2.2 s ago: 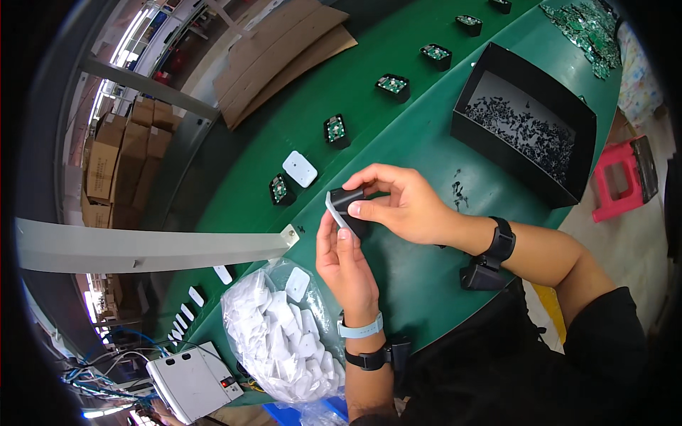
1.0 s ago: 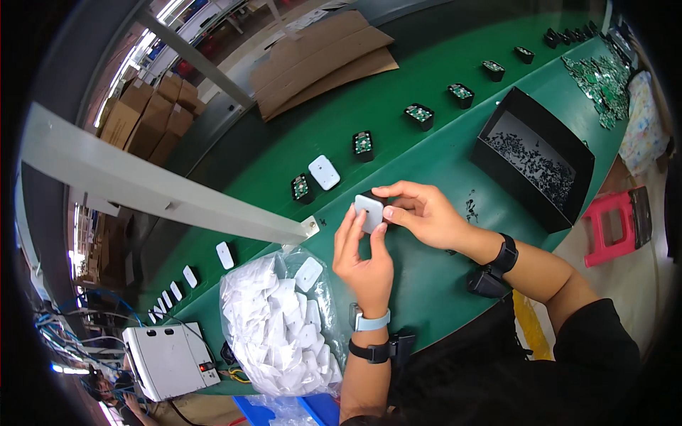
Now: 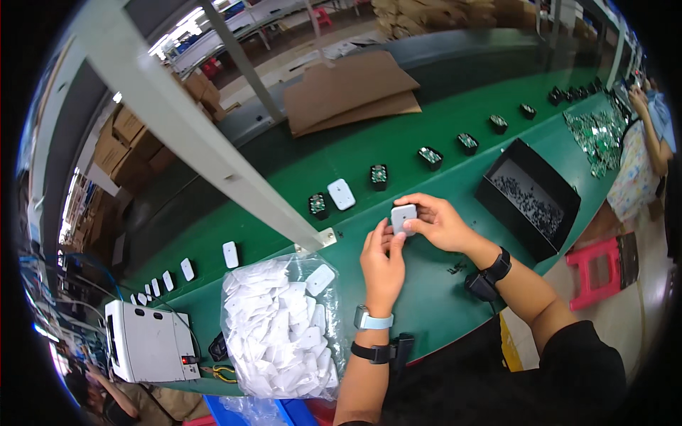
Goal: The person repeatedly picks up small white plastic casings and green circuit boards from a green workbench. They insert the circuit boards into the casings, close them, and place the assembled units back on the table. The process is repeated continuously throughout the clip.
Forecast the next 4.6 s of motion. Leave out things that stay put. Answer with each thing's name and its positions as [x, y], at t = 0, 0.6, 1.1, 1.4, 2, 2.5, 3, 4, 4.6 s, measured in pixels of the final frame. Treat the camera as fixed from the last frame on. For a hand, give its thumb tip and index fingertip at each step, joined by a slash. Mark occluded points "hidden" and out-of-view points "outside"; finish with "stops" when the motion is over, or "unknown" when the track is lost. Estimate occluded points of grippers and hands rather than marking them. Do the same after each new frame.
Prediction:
white plastic cover: [404, 219] [401, 172] [393, 172] stops
white plastic cover: [319, 280] [353, 265] [390, 249] [395, 248] [393, 232] [412, 236] [410, 242] [375, 235] [357, 242]
black casing with circuit board: [318, 206] [318, 206] [318, 206] [318, 206] [318, 206] [318, 206] [318, 206] [305, 215] [300, 219]
left hand: [398, 234]/[388, 221] [333, 272]/[328, 262] [382, 240]/[378, 221] [376, 235]/[382, 230] [378, 233]/[377, 226] [409, 238]/[408, 227] [410, 241]/[410, 233] [373, 236]/[368, 233] [359, 234]/[356, 234]
right hand: [408, 223]/[398, 203] [408, 170]/[407, 163] [459, 242]/[456, 242] [465, 244]/[464, 245] [464, 244]/[461, 244] [434, 235]/[436, 230] [432, 247]/[432, 240] [325, 204]/[313, 196] [309, 217]/[293, 224]

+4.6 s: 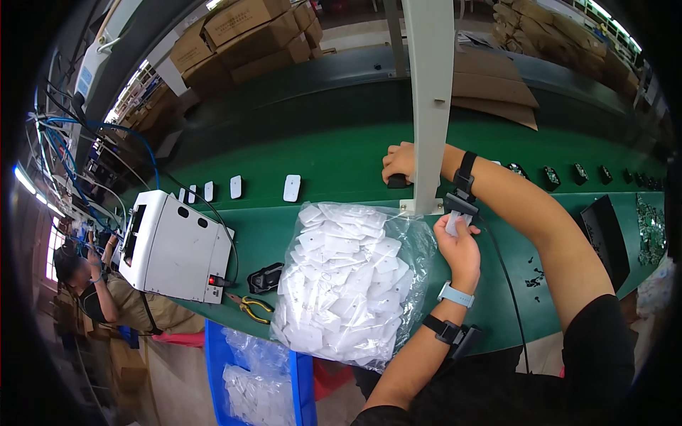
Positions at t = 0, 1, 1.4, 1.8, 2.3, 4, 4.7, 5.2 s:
white plastic cover: [457, 223] [474, 215] [487, 223] [493, 223] [494, 225] [514, 174] stops
black casing with circuit board: [397, 179] [532, 211] [531, 215] [522, 219] [524, 221] hidden [526, 176] hidden
small black button: hidden [479, 211] [495, 219] hidden hidden hidden hidden hidden
left hand: [460, 216]/[455, 215] [467, 214]/[477, 206] [491, 226]/[489, 209] [497, 235]/[492, 216] [499, 241]/[495, 221] [492, 228]/[491, 222] [386, 243]/[379, 239] [396, 235]/[399, 214]
right hand: [410, 181]/[390, 180] [523, 213]/[521, 199] [520, 220]/[515, 205] [513, 230]/[514, 209] [513, 234]/[515, 213] [515, 176]/[508, 161] [551, 203]/[551, 200] [533, 259]/[530, 260]

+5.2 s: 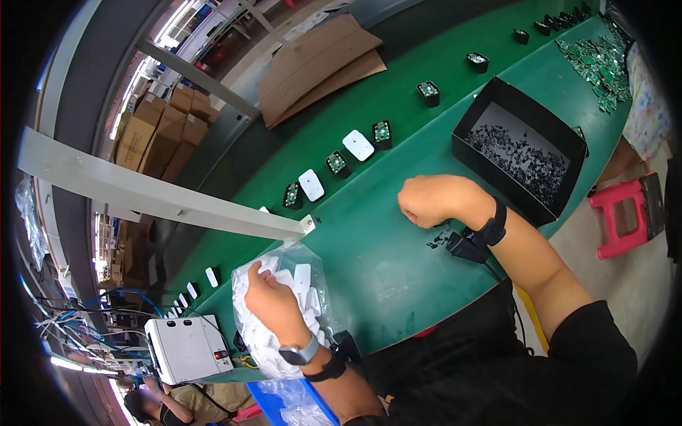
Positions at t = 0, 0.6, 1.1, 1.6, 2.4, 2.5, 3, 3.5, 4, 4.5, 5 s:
white plastic cover: hidden [360, 206] [372, 226] [369, 208] [375, 210] [378, 213] [387, 217] [387, 212] [367, 198] [331, 216] [330, 219]
black casing with circuit board: [293, 196] [293, 196] [293, 196] [293, 196] [293, 196] [293, 196] [293, 196] [293, 196] [293, 196] [293, 196] [252, 154]
small black button: hidden hidden [373, 222] [374, 206] [378, 208] [381, 212] hidden hidden hidden hidden hidden
left hand: [268, 280]/[260, 265] [348, 212]/[355, 202] [354, 212]/[359, 205] [371, 213]/[367, 200] [376, 215]/[380, 206] [376, 216]/[382, 208] [382, 218]/[390, 211] [394, 210]/[396, 204] [364, 199]/[368, 194] [328, 216]/[332, 210] [327, 219]/[332, 212]
right hand: [428, 214]/[426, 216] [415, 203]/[412, 204] [383, 220]/[383, 215] [382, 207]/[383, 197] [387, 201]/[386, 186] [391, 210]/[386, 193] [402, 217]/[392, 201] [398, 213]/[388, 195] [320, 184]/[316, 175] [297, 198]/[274, 203] [249, 160]/[249, 149]

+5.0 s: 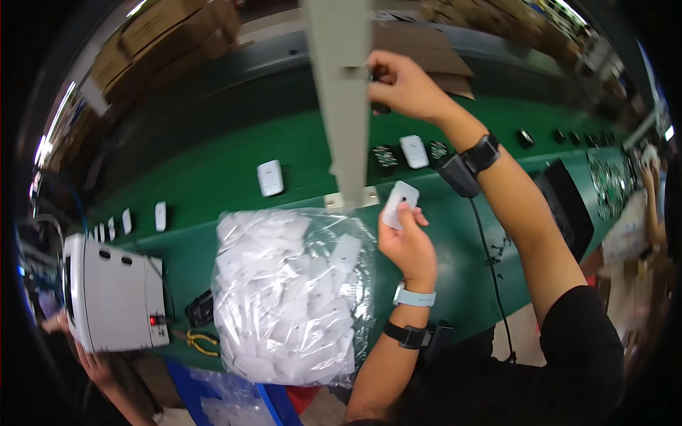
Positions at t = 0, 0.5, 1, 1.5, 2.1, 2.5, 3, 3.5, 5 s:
white plastic cover: [401, 204] [423, 204] [412, 217] [411, 204] [432, 200] [432, 203] [435, 203] [443, 203] [412, 152]
black casing with circuit board: [377, 87] [494, 185] [488, 194] [469, 192] [465, 196] [455, 198] [457, 202] [458, 187] hidden
left hand: [400, 203]/[402, 198] [432, 206]/[438, 200] [431, 209]/[433, 210] [414, 202]/[428, 193] [446, 211]/[438, 195] [449, 217]/[440, 198] [447, 220]/[445, 202] [457, 220]/[444, 191] [358, 250]/[352, 236]
right hand: [360, 90]/[358, 80] [494, 187]/[486, 171] [489, 186]/[478, 177] [484, 182]/[469, 164] [474, 200]/[475, 182] [470, 203]/[473, 184] [471, 207]/[473, 190] [460, 206]/[458, 180] [495, 248]/[492, 245]

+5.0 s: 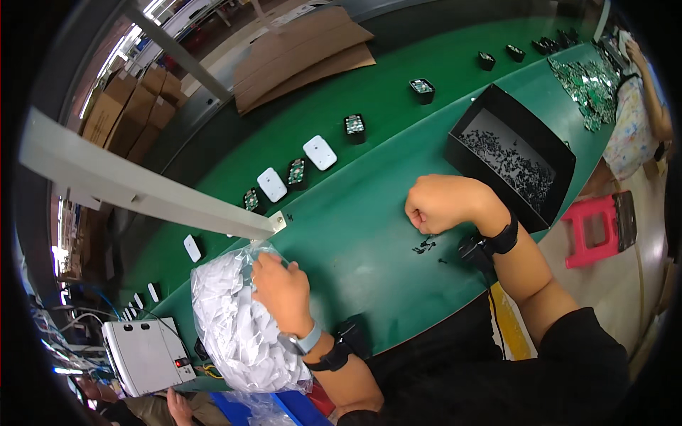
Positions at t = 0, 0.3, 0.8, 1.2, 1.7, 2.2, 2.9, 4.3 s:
white plastic cover: hidden hidden [345, 227] [357, 222] [359, 213] [358, 208] [358, 218] [313, 214]
black casing with circuit board: [254, 200] [254, 200] [254, 200] [254, 200] [254, 200] [254, 200] hidden [283, 146]
left hand: [287, 271]/[275, 263] [300, 275]/[280, 264] [312, 217]/[338, 203] [331, 216]/[347, 200] [342, 217]/[348, 200] [358, 220]/[345, 207] [363, 219]/[347, 200] [313, 214]/[311, 210]
right hand: [429, 225]/[426, 222] [432, 224]/[428, 223] [395, 240]/[394, 237] [380, 222]/[384, 218] [381, 204]/[384, 198] [369, 204]/[377, 200] [371, 218]/[360, 203] [304, 147]/[309, 126]

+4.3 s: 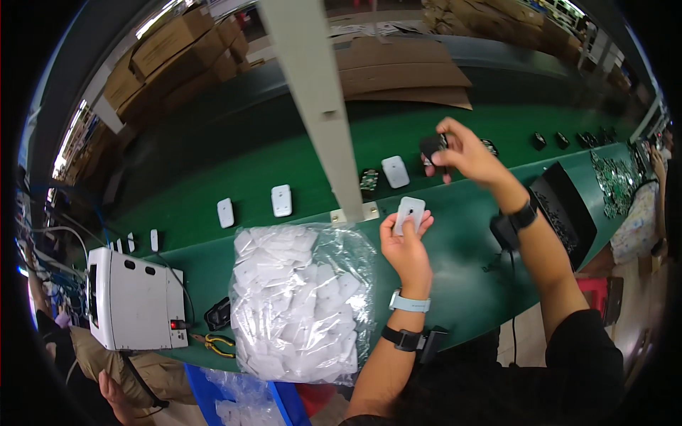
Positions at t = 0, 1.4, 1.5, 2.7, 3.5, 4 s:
white plastic cover: [409, 216] [447, 213] [448, 214] [451, 217] [436, 165] [436, 165]
black casing with circuit board: [433, 149] [458, 213] [458, 214] [463, 206] hidden hidden
left hand: [408, 216]/[403, 213] [439, 229]/[431, 209] [439, 229]/[431, 209] [446, 234]/[445, 216] [396, 246]/[392, 233] [329, 275]/[325, 261]
right hand: [432, 157]/[438, 142] [457, 213]/[452, 203] [456, 214]/[452, 203] [452, 222]/[449, 206] [451, 173]/[452, 165] [489, 264]/[486, 263]

